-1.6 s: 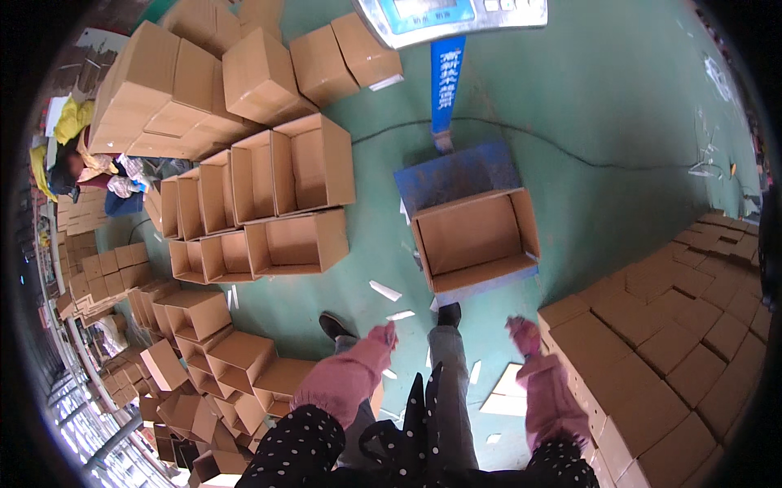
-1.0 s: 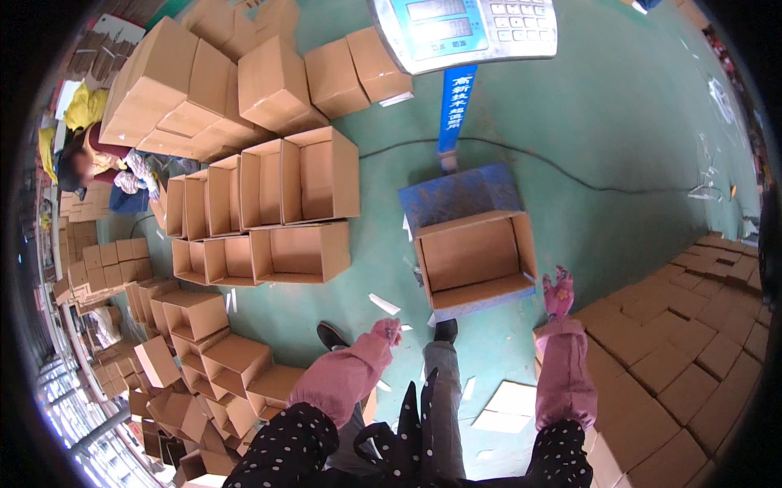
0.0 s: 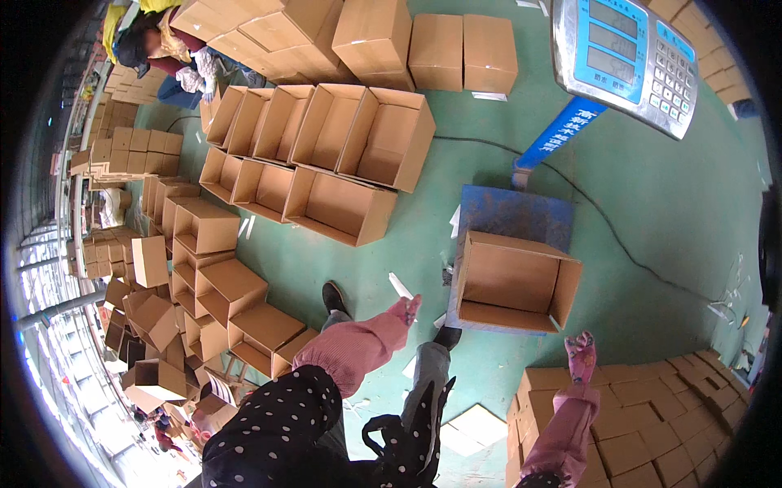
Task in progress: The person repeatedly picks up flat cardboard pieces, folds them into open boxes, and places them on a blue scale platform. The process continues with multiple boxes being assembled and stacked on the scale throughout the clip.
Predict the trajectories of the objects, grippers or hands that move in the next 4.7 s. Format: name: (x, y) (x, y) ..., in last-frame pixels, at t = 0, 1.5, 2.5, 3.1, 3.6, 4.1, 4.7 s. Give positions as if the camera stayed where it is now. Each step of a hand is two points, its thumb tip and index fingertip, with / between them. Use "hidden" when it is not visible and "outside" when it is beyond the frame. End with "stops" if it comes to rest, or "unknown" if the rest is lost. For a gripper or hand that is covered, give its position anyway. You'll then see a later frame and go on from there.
open cardboard box: (516, 283) (259, 247) (209, 166) (192, 163) stops
open cardboard box: (205, 226) (205, 226) (205, 226) (243, 226) (313, 243) (350, 281) (358, 316)
left hand: (414, 295)/(415, 302) (239, 263)/(236, 263) (228, 188)/(230, 194) (364, 324)/(369, 320) (348, 361)/(347, 353) (324, 288)/(323, 282) (312, 317)/(300, 313)
right hand: (579, 338)/(584, 332) (359, 274)/(367, 282) (299, 180)/(309, 184) (302, 237)/(309, 250) (378, 257)/(384, 268) (412, 326)/(421, 322) (424, 355)/(431, 367)

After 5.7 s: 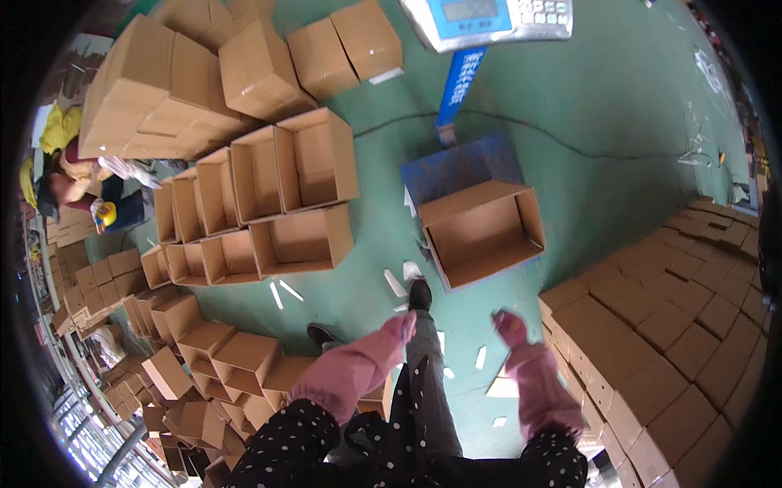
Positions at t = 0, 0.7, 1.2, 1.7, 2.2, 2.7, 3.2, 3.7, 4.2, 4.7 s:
open cardboard box: (155, 265) (155, 265) (155, 265) (155, 265) (155, 265) (155, 265) (155, 265) (155, 265) (155, 265) (187, 272)
open cardboard box: (481, 232) (481, 232) (507, 255) (409, 348) (295, 345) (213, 312) (156, 292) (176, 257) (174, 266) (174, 266)
left hand: (405, 312)/(407, 326) (428, 325)/(428, 323) (466, 285)/(463, 285) (379, 367)/(378, 369) (292, 369)/(295, 373) (222, 346)/(226, 347) (150, 312)/(149, 314) (159, 268)/(161, 267) (200, 296)/(205, 291) (242, 281)/(251, 284)
right hand: (496, 317)/(497, 320) (541, 258)/(558, 244) (572, 249)/(581, 253) (502, 323)/(502, 334) (362, 294)/(383, 287) (249, 256)/(268, 240) (199, 271)/(210, 260) (220, 245)/(228, 251) (204, 267)/(211, 257) (243, 225)/(247, 217)

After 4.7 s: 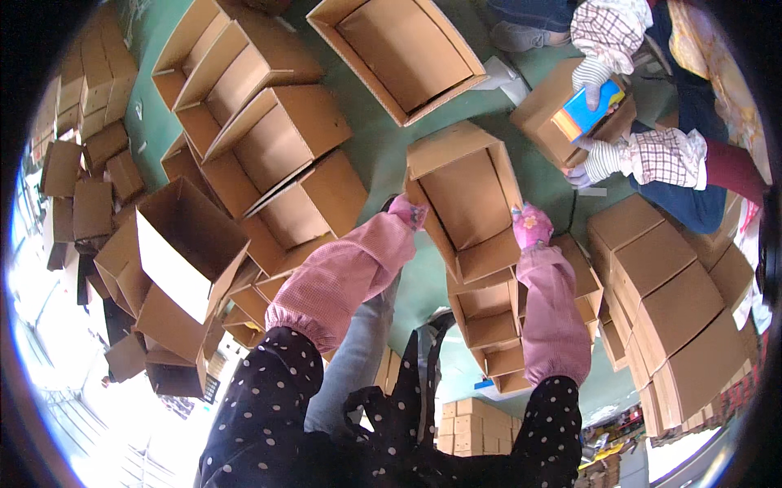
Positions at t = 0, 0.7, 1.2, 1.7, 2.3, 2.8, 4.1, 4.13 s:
open cardboard box: (464, 201) (478, 181) (487, 229) stops
open cardboard box: (397, 51) (399, 55) (457, 86) stops
open cardboard box: (396, 407) (396, 407) (396, 407) (396, 407) (396, 407) (396, 407) (400, 358) (399, 357)
left hand: (427, 201)/(419, 201) (379, 88)/(374, 79) (430, 126)/(410, 116) (385, 357)/(390, 362) (429, 382)/(430, 377) (426, 390)/(426, 385) (372, 357)/(370, 363) (371, 357)/(369, 364)
right hand: (515, 205)/(525, 211) (522, 191)/(532, 191) (540, 198)/(557, 183) (537, 311)/(534, 303) (443, 337)/(441, 332) (452, 352)/(452, 353) (421, 345)/(428, 337) (421, 344)/(427, 337)

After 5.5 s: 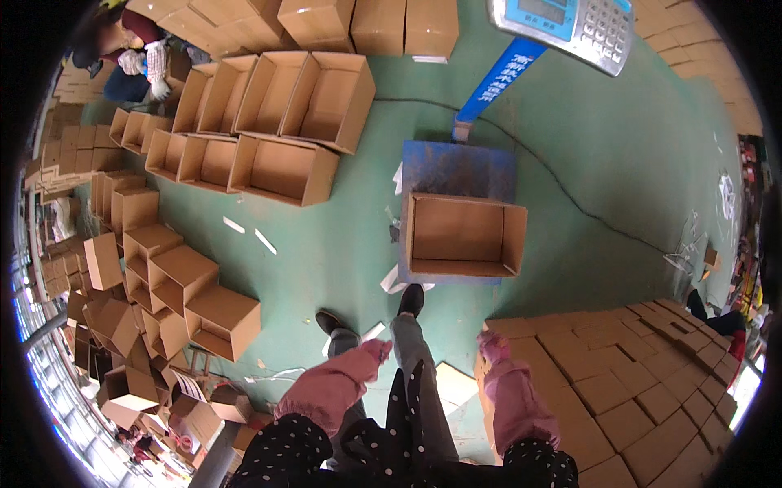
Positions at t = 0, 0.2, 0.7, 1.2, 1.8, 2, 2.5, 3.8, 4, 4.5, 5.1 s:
open cardboard box: (464, 235) (464, 235) (475, 241) (482, 257) (323, 283) (283, 273) (226, 236) (177, 214) stops
deep open cardboard box: (182, 279) (182, 279) (182, 279) (182, 279) (182, 279) (182, 279) (182, 279) (210, 266) (236, 274) (303, 279) (391, 268)
left hand: (388, 339)/(388, 346) (376, 349)/(375, 353) (425, 293)/(422, 280) (425, 295)/(419, 294) (290, 307)/(283, 313) (258, 300)/(255, 306) (201, 254)/(201, 261) (344, 385)/(345, 379) (333, 385)/(334, 380) (290, 293)/(291, 286) (336, 289)/(330, 292)
right hand: (492, 335)/(488, 331) (462, 342)/(461, 342) (541, 263)/(542, 252) (538, 276)/(545, 278) (398, 293)/(412, 297) (356, 267)/(376, 269) (317, 244)/(330, 244) (278, 243)/(288, 238) (317, 236)/(325, 230) (392, 299)/(401, 304) (492, 297)/(483, 306)

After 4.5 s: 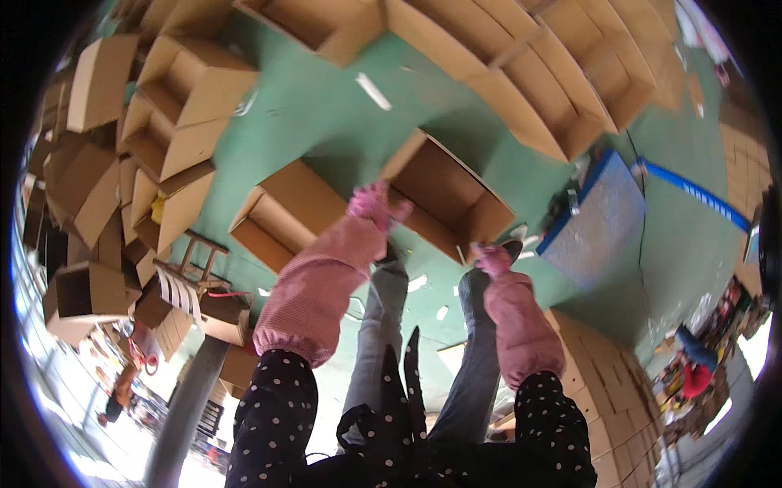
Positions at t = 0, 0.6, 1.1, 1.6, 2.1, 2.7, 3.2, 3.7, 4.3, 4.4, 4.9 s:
deep open cardboard box: (447, 195) (613, 242) (647, 227) (537, 252) (206, 254) (228, 294) stops
open cardboard box: (287, 217) (287, 217) (287, 217) (287, 217) (287, 217) (287, 217) (356, 230) (373, 221) (581, 241) (594, 236) (606, 223)
left hand: (384, 199)/(376, 188) (476, 222)/(461, 220) (541, 209)/(524, 207) (447, 222)/(438, 223) (254, 242)/(255, 247) (275, 298)/(283, 301) (399, 283)/(407, 285) (341, 251)/(345, 255) (515, 232)/(503, 234) (537, 227)/(523, 225) (469, 253)/(463, 246)
right hand: (476, 240)/(477, 247) (586, 281)/(577, 286) (606, 255)/(601, 267) (563, 250)/(567, 263) (391, 115)/(427, 111) (286, 200)/(297, 188) (390, 156)/(389, 150) (455, 211)/(462, 211) (578, 274)/(577, 275) (583, 267)/(581, 269) (533, 301)/(528, 297)

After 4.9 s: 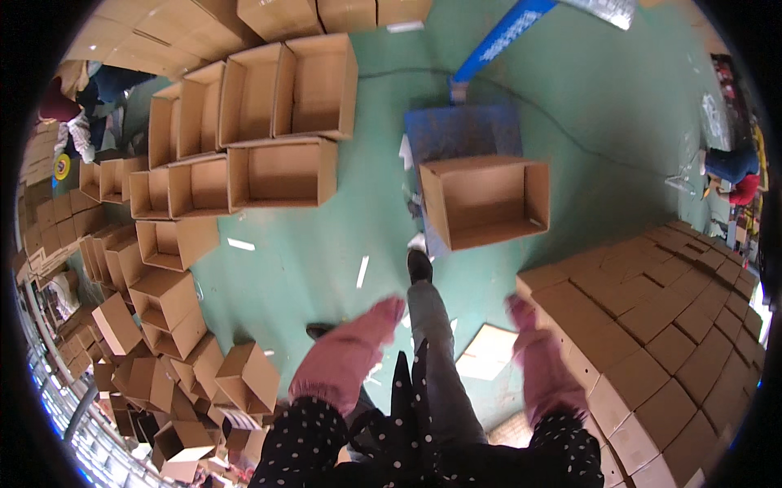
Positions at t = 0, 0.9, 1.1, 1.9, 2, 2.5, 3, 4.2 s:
open cardboard box: (485, 201) (485, 201) (485, 201) (387, 286) (352, 289) (277, 249) stops
open cardboard box: (162, 299) (162, 299) (162, 299) (162, 299) (162, 299) (162, 299) (179, 322) (273, 331)
left hand: (404, 308)/(400, 304) (410, 331)/(412, 326) (462, 284)/(461, 276) (364, 300)/(358, 300) (335, 293)/(331, 293) (275, 261)/(279, 262) (205, 289)/(216, 286) (269, 372)/(269, 377)
right hand: (511, 300)/(506, 299) (501, 298)/(499, 298) (552, 231)/(561, 224) (485, 242)/(497, 241) (449, 236)/(466, 236) (388, 180)/(403, 189) (413, 289)/(421, 293) (306, 293)/(309, 295)

